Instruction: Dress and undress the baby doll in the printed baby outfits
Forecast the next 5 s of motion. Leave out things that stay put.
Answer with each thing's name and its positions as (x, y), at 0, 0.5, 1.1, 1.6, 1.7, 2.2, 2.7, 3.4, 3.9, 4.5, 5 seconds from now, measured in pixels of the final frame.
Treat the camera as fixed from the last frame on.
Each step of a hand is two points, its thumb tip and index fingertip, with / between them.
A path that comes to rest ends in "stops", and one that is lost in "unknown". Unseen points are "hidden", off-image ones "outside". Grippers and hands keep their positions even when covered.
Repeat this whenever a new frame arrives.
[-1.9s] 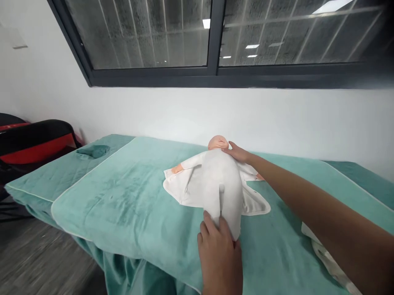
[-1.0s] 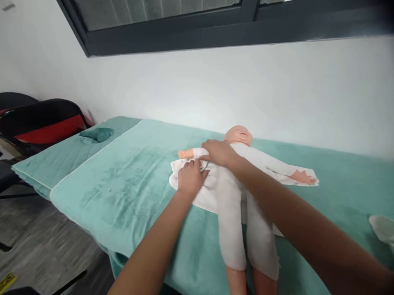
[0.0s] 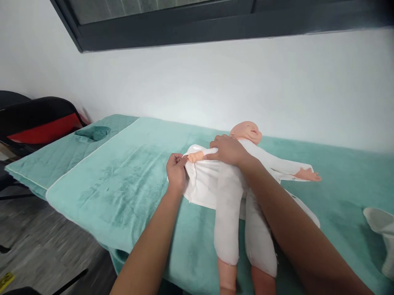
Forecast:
baby doll: (241, 179) (242, 179) (241, 180) (241, 178) (243, 179) (238, 182) (239, 184) (241, 185) (228, 175) (216, 177) (215, 178)
printed baby shirt: (208, 180) (208, 181) (210, 177) (210, 176) (210, 176) (216, 168) (231, 168) (236, 172) (229, 158) (252, 177) (257, 178)
left hand: (187, 158)/(184, 160) (192, 158)/(189, 157) (197, 159)/(198, 159) (197, 158)/(197, 160) (198, 154)/(199, 158) (228, 145)/(227, 150) (229, 155)/(228, 153) (212, 198)/(220, 198) (266, 161)/(268, 157) (247, 158)/(250, 158) (253, 153)/(253, 145)
right hand: (205, 156)/(210, 153) (204, 156)/(211, 153) (221, 145)/(220, 142) (263, 156)/(268, 153) (259, 155)/(267, 152) (248, 161)/(257, 151) (250, 160)/(257, 154) (266, 175)/(274, 177) (272, 166)/(276, 173) (309, 152)/(292, 156) (291, 153)/(286, 148)

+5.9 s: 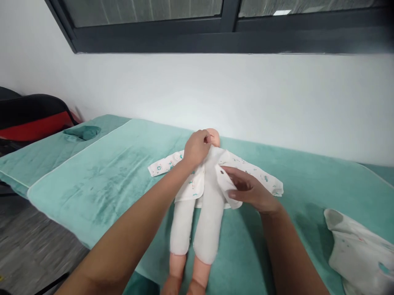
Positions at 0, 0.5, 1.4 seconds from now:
left hand: (207, 144)/(210, 144) (172, 203)/(182, 189) (165, 195)/(169, 190)
right hand: (228, 192)/(218, 169) (223, 191)/(225, 180) (245, 201)/(244, 203)

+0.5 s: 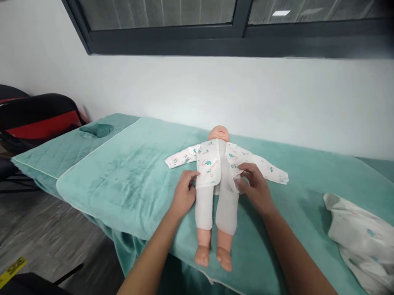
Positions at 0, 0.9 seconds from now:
left hand: (190, 190)/(199, 177) (183, 183)/(187, 179)
right hand: (238, 177)/(239, 168) (257, 185)/(255, 188)

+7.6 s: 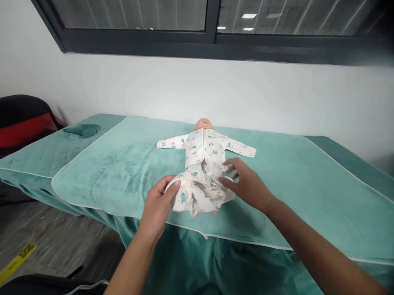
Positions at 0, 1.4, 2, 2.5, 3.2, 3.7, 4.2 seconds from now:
printed baby pants: (199, 192) (193, 218) (191, 208) (201, 207) (201, 201) (206, 201) (205, 225)
left hand: (182, 182)/(184, 181) (195, 181)/(194, 185) (181, 162)/(188, 162) (196, 185)/(196, 187) (200, 169)/(200, 163) (208, 184)/(207, 177) (211, 197)/(211, 199)
right hand: (219, 179)/(219, 170) (210, 185)/(201, 165) (201, 165)/(211, 176) (210, 189)/(208, 192) (213, 188)/(206, 193) (222, 168)/(208, 168) (219, 205)/(211, 199)

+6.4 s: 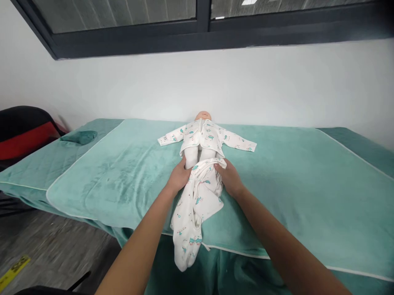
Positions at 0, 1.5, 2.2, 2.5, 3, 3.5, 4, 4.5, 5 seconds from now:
printed baby pants: (197, 203) (202, 186) (201, 174) (203, 167) (196, 167) (194, 168) (193, 169) (196, 172) (205, 186)
left hand: (198, 168)/(194, 159) (195, 148)/(187, 155) (204, 142)/(201, 138) (204, 138)/(202, 135) (189, 139)/(192, 146) (197, 148)/(199, 149) (193, 145)/(188, 146) (192, 148)/(193, 148) (197, 177)/(197, 176)

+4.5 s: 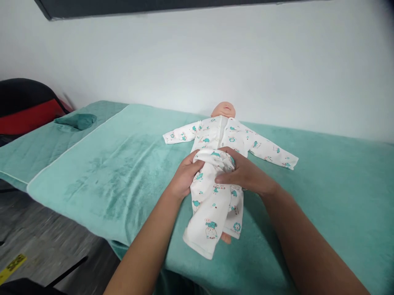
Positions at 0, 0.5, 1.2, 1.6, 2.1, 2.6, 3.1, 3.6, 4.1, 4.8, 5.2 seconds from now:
printed baby shirt: (221, 135) (221, 135) (221, 135) (221, 135) (221, 135) (221, 135) (221, 135) (221, 135) (221, 135) (222, 139) (222, 145)
printed baby pants: (213, 197) (225, 222) (222, 229) (221, 229) (214, 222) (213, 194) (214, 196) (212, 199) (212, 195) stops
left hand: (211, 160)/(211, 157) (219, 219)/(216, 211) (201, 243)/(199, 228) (204, 234)/(204, 224) (192, 183)/(189, 185) (198, 149)/(195, 158) (192, 180)/(190, 189) (189, 174)/(188, 182) (187, 155)/(188, 162) (195, 155)/(197, 148) (169, 149)/(163, 141)
right hand: (214, 177)/(211, 158) (215, 191)/(215, 190) (216, 202)/(221, 201) (216, 201)/(222, 201) (215, 209)/(203, 189) (211, 174)/(216, 177) (213, 173)/(217, 176) (211, 190)/(217, 186) (212, 177)/(214, 176) (232, 152)/(232, 158) (293, 165)/(294, 161)

